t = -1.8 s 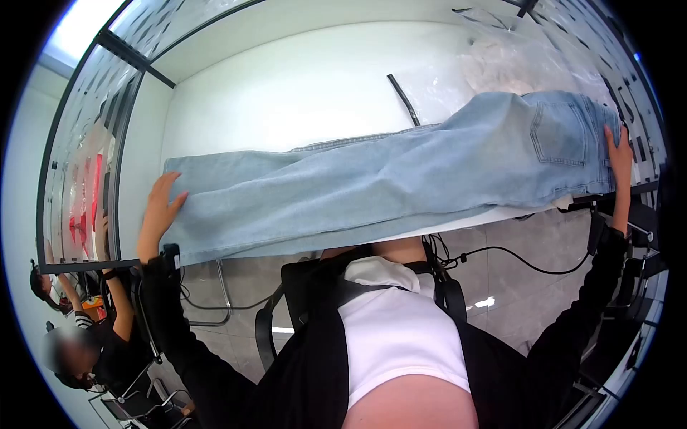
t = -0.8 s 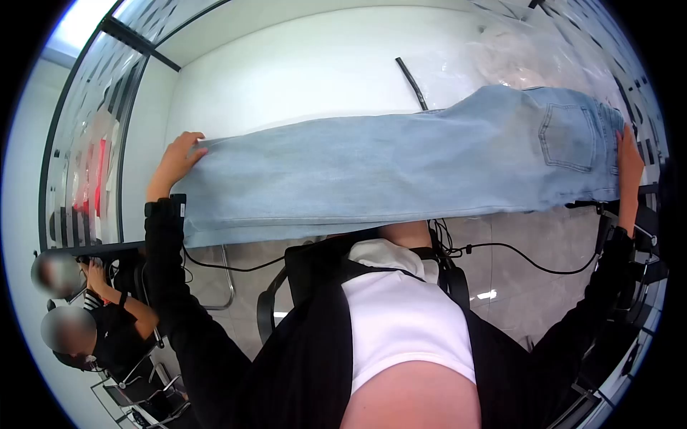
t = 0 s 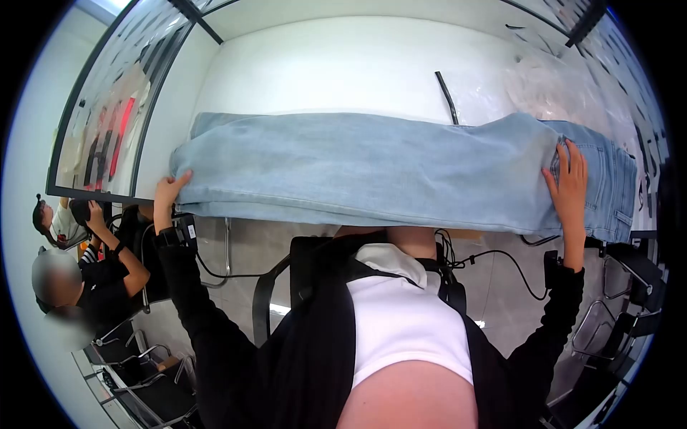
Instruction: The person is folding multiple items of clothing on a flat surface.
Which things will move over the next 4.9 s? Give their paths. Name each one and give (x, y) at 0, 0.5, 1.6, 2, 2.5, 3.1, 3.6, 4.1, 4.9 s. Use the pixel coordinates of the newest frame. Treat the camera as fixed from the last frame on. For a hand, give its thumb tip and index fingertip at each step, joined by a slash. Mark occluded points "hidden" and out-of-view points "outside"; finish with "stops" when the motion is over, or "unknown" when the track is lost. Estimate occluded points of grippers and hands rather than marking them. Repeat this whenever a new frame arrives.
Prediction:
light blue jeans: (397, 174) (385, 172) (503, 165) (498, 166) (457, 161) (427, 159) (355, 181) (306, 136) (373, 99)
left hand: (188, 173)/(176, 184) (130, 151)/(126, 139) (192, 165)/(176, 172) (201, 166)/(179, 163) (205, 166)/(183, 170) (184, 157)/(191, 162) (96, 127)/(93, 109) (311, 15)/outside (533, 161)/(520, 116)

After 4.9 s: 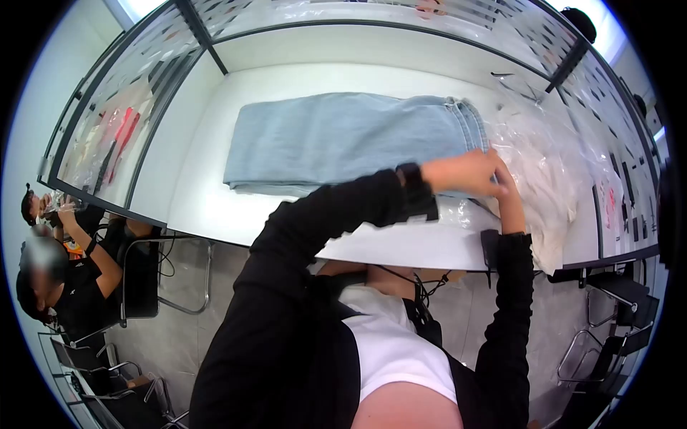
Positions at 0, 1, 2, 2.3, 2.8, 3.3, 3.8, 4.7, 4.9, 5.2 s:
light blue jeans: (354, 137) (286, 116) (354, 125) (362, 116) (344, 119) (343, 111) stops
clear bag with black zip strip: (467, 214) (467, 214) (467, 214) (467, 214) (467, 214) (449, 164) (492, 132) outside (108, 44) (123, 137)
clear plastic bag with printed text: hidden hidden hidden hidden hidden hidden hidden (237, 64) (237, 64) (281, 72)
left hand: (500, 192)/(488, 154) (230, 75)/(233, 80) (336, 139)/(335, 107) (288, 173)/(300, 124) (269, 175)/(269, 153) (366, 185)/(386, 161) (450, 122)/(467, 93) (169, 1)/(148, 12) (126, 22)/(105, 43) (260, 100)/(265, 48)
right hand: (484, 150)/(472, 149) (395, 126)/(389, 123) (406, 108)/(413, 112) (379, 97)/(390, 82) (381, 108)/(389, 104) (448, 196)/(456, 168) (526, 147)/(548, 139) (488, 145)/(488, 131) (474, 152)/(475, 133) (432, 170)/(432, 156)

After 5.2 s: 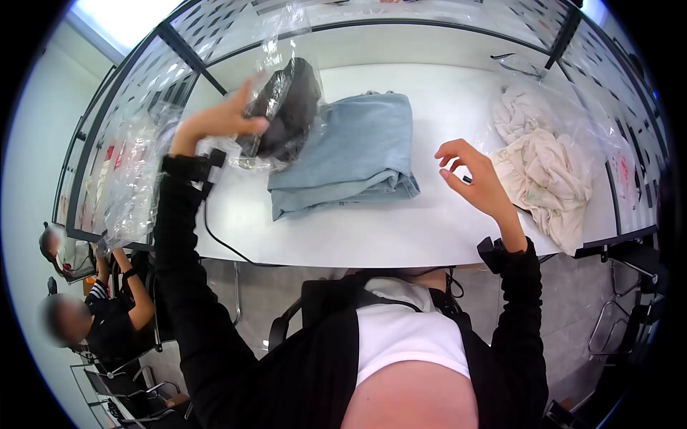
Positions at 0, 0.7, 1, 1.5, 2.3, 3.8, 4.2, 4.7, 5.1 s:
light blue jeans: (346, 153) (346, 153) (346, 153) (329, 195) hidden hidden hidden hidden hidden
black long-sleeved shirt: (282, 113) (456, 84) (456, 88) (456, 88) (456, 88) (434, 99) (435, 103) (434, 128) (429, 135)
clear plastic bag with printed text: (279, 91) (402, 70) (372, 75) (372, 75) (372, 75) (362, 116) (379, 117) (377, 134) (375, 143)
left hand: (263, 123)/(258, 67) (375, 40)/(380, 16) (280, 141)/(255, 138) (266, 204)/(271, 181) (298, 119)/(298, 118) (251, 140)/(248, 129) (377, 132)/(389, 121) (398, 128)/(408, 114) (393, 143)/(405, 117)
right hand: (445, 172)/(443, 158) (449, 168)/(445, 163) (413, 142)/(410, 156) (389, 205)/(379, 176) (463, 178)/(454, 174) (484, 139)/(479, 139) (469, 120)/(469, 111) (466, 148)/(458, 132) (463, 133)/(462, 142)

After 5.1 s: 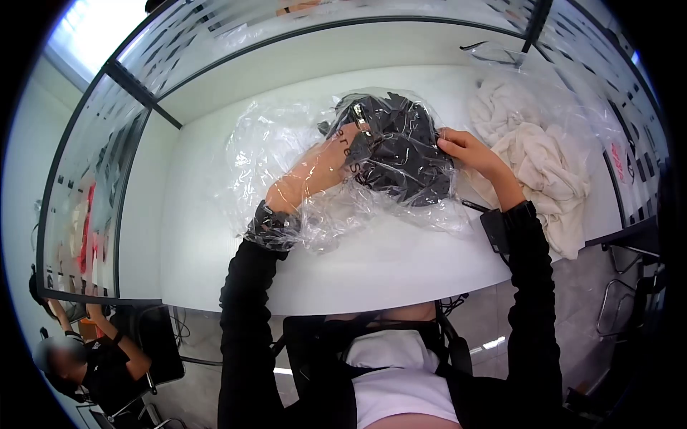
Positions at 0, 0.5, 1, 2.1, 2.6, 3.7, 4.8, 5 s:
black long-sleeved shirt: (397, 148) (393, 151) (387, 154) (192, 114) (307, 153) (348, 227) (372, 202) (373, 166)
clear plastic bag with printed text: (335, 166) (333, 170) (330, 171) (518, 44) (473, 35) (484, 88) hidden hidden
left hand: (353, 166)/(364, 132) (349, 171)/(366, 142) (343, 172)/(354, 144) (216, 121)/(208, 90) (250, 162)/(242, 128) (494, 128)/(513, 100) (318, 207)/(334, 168) (279, 145)/(278, 139)
right hand: (437, 142)/(437, 152) (433, 147)/(433, 156) (437, 140)/(439, 152) (610, 126)/(623, 127) (362, 174)/(355, 133) (390, 260)/(374, 242) (423, 198)/(425, 181) (483, 142)/(488, 138)

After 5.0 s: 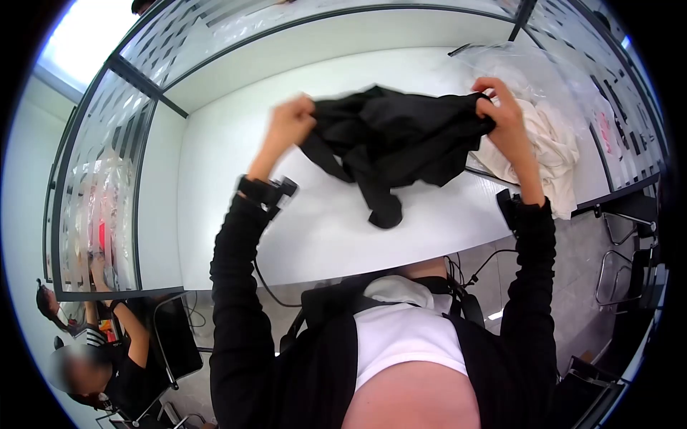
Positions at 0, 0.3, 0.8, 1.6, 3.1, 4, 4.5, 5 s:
black long-sleeved shirt: (392, 137) (364, 105) (338, 64) (376, 133) (333, 77) (390, 148) (379, 65) (389, 185)
left hand: (302, 122)/(301, 117) (168, 89)/(160, 84) (47, 101)/(50, 85) (320, 198)/(317, 176) (185, 72)/(190, 56) (338, 128)/(332, 112) (166, 74)/(175, 52) (221, 239)/(227, 226)
right hand: (485, 114)/(489, 111) (521, 92)/(532, 87) unknown

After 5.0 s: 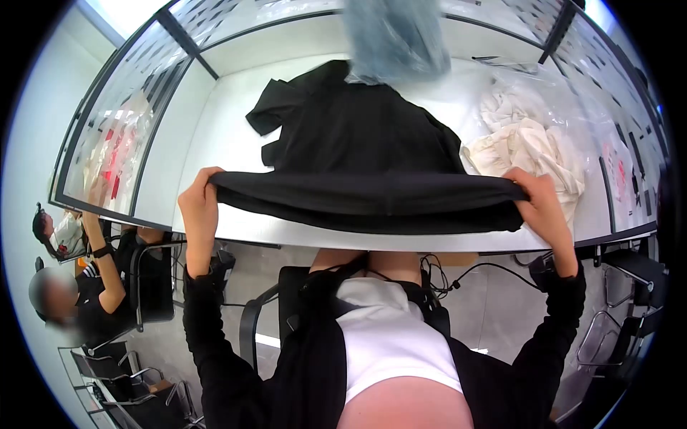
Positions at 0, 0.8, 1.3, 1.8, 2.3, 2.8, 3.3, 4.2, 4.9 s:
black long-sleeved shirt: (365, 156) (383, 118) (395, 108) (344, 69) outside (395, 105) (390, 99) (278, 37) (324, 145)
left hand: (210, 179)/(218, 169) (309, 111)/(317, 110) (210, 142)/(212, 130) (140, 39)/(151, 44) outside (337, 139)/(340, 113) (281, 114)/(279, 108) (126, 5)/(130, 1) (233, 228)/(233, 220)
right hand: (516, 195)/(505, 183) (492, 183)/(488, 178) (522, 171)/(513, 162) outside unknown

